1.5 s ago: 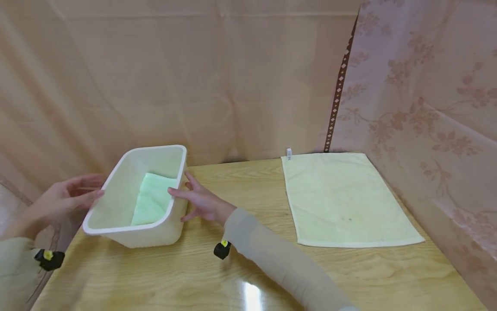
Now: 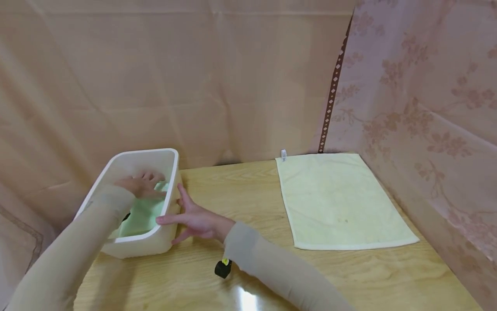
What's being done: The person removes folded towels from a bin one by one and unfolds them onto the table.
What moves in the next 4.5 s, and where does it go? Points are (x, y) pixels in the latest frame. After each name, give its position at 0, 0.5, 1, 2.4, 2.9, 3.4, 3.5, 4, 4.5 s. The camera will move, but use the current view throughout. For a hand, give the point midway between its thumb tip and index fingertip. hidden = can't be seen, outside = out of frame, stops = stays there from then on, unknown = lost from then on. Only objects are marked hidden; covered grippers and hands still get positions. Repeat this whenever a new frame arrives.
light green towel: (144, 212) (145, 212) (144, 210) (137, 191) (127, 182) (124, 170) (123, 164) (144, 147) (199, 155)
left hand: (168, 185) (166, 192) (164, 190) (149, 166) (133, 160) (124, 147) (121, 138) (137, 120) (192, 131)
right hand: (169, 199) (169, 201) (165, 202) (158, 200) (155, 202) (161, 197) (167, 189) (190, 153) (223, 157)

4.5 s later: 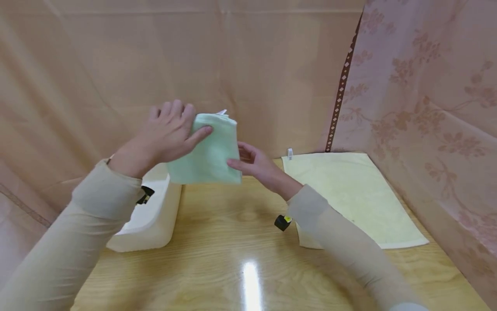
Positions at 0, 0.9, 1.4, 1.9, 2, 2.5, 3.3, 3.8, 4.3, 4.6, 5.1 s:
light green towel: (205, 151) (249, 181) (261, 180) (262, 179) (262, 179) (264, 182) (262, 180) stops
left hand: (199, 127) (249, 155) (261, 156) (261, 156) (262, 156) (261, 164) (283, 185) (286, 186) (285, 185) (284, 184) (275, 169)
right hand: (229, 154) (270, 176) (281, 177) (283, 174) (283, 174) (286, 172) (293, 177) (290, 182) (289, 183) (289, 183) (287, 176)

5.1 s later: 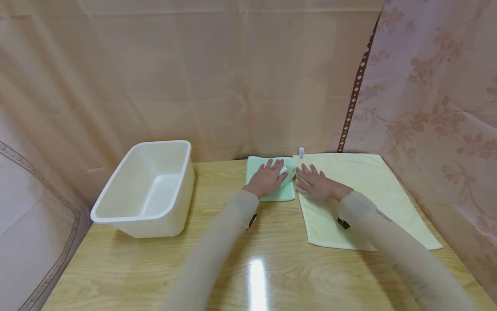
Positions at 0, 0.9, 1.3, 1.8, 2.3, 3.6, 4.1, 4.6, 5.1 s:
light green towel: (271, 179) (262, 177) (258, 179) (258, 180) (248, 181) stops
left hand: (286, 167) (240, 169) (229, 173) (251, 171) (237, 176) (226, 179) (240, 174) (241, 175) unknown

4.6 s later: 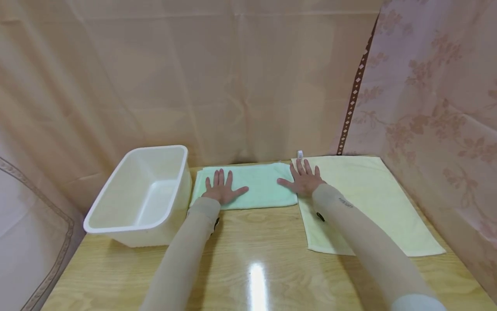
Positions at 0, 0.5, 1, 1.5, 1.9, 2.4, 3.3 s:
right hand: (286, 172) (274, 174) (269, 173) (271, 173) (268, 176) (273, 189) unknown

